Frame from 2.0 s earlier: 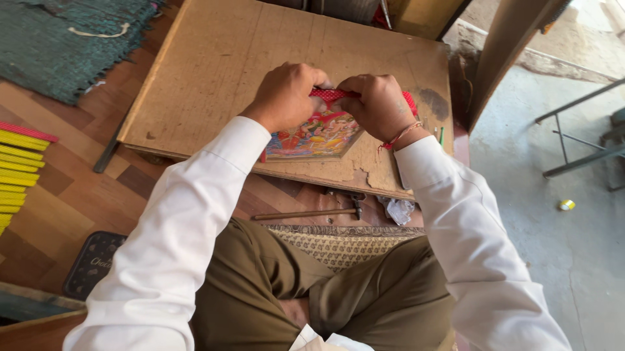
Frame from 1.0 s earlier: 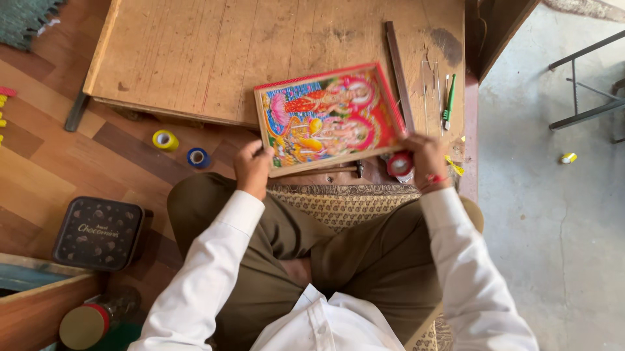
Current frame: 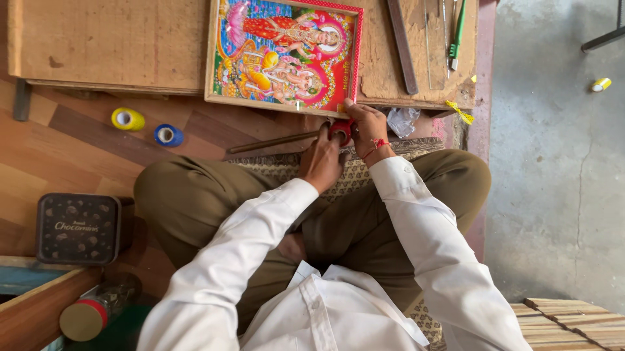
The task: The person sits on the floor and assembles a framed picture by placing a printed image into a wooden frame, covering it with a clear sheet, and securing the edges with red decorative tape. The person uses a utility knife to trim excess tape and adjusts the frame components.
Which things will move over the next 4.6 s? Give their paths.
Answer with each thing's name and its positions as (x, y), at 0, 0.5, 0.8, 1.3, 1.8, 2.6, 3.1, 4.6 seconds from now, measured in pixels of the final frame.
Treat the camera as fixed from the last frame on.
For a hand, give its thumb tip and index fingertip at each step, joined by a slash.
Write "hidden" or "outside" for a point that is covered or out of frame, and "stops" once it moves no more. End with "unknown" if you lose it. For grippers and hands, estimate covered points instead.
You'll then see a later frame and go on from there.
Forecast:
framed picture of deities: (283, 54) (286, 57) (289, 60) (285, 67) (286, 73) (287, 74) (286, 74) (288, 55)
red polka-dot tape roll: (340, 132) (190, 116) (184, 112) (193, 117) (187, 113) hidden hidden (196, 122)
left hand: (346, 155)/(341, 138) (213, 124)/(192, 117) (208, 117)/(187, 109) (210, 115)/(204, 105) (207, 108)/(200, 99) (208, 101)/(202, 101) (209, 100)/(202, 99) (219, 107)/(218, 108)
right hand: (350, 100)/(347, 105) (349, 101)/(348, 109) (354, 100)/(352, 105) (360, 126)/(364, 109) (349, 121)/(353, 116) (352, 117)/(356, 114) (352, 118)/(356, 114) (236, 98)/(241, 100)

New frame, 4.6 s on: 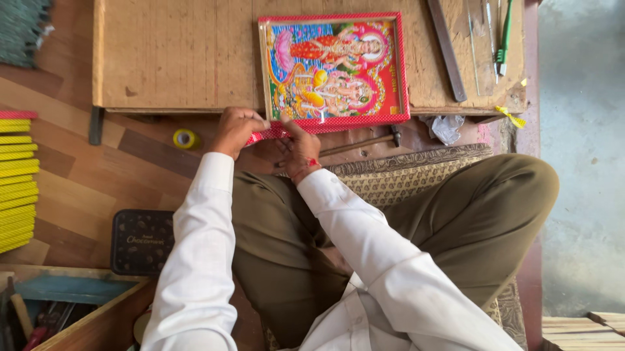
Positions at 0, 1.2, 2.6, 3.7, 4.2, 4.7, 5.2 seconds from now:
framed picture of deities: (334, 71) (328, 56) (338, 59) (331, 56) (327, 52) (324, 53) (342, 45)
red polka-dot tape roll: (248, 139) hidden (452, 56) (466, 38) (461, 23) (461, 25) (458, 12)
left hand: (269, 123)/(267, 125) (344, 100)/(331, 81) (380, 19)/(362, 29) (328, 20)/(305, 20) (328, 7)/(310, 5) (284, 31)/(268, 28) (281, 21)/(266, 19)
right hand: (286, 115)/(289, 116) (398, 46)/(382, 21) (422, 15)/(427, 26) (384, 56)/(386, 23) (324, 64)/(325, 26) (327, 64)/(324, 30) (290, 75)/(285, 31)

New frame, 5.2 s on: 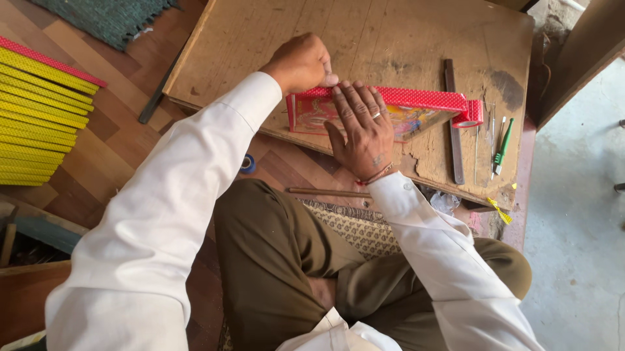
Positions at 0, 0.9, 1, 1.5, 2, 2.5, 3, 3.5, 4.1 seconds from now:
framed picture of deities: (376, 111) (372, 112) (372, 112) (367, 111) (361, 114) (356, 115) (354, 114) (359, 110) (364, 109)
red polka-dot tape roll: (469, 114) (468, 113) (468, 113) (471, 116) (474, 114) hidden hidden hidden (454, 144)
left hand: (334, 81)/(323, 77) (298, 75)/(296, 84) (297, 73)/(297, 83) (300, 80)/(296, 85) (298, 78)/(290, 85) (296, 79)/(291, 78) (385, 100)/(394, 83) (313, 93)/(307, 80) (314, 101)/(284, 90)
right hand: (330, 120)/(338, 87) (338, 114)/(339, 87) (338, 114)/(340, 87) (340, 112)/(339, 90) (408, 110)/(415, 92) (412, 110)/(416, 93) (409, 112)/(413, 96) (407, 105)/(414, 89) (437, 119)/(442, 111)

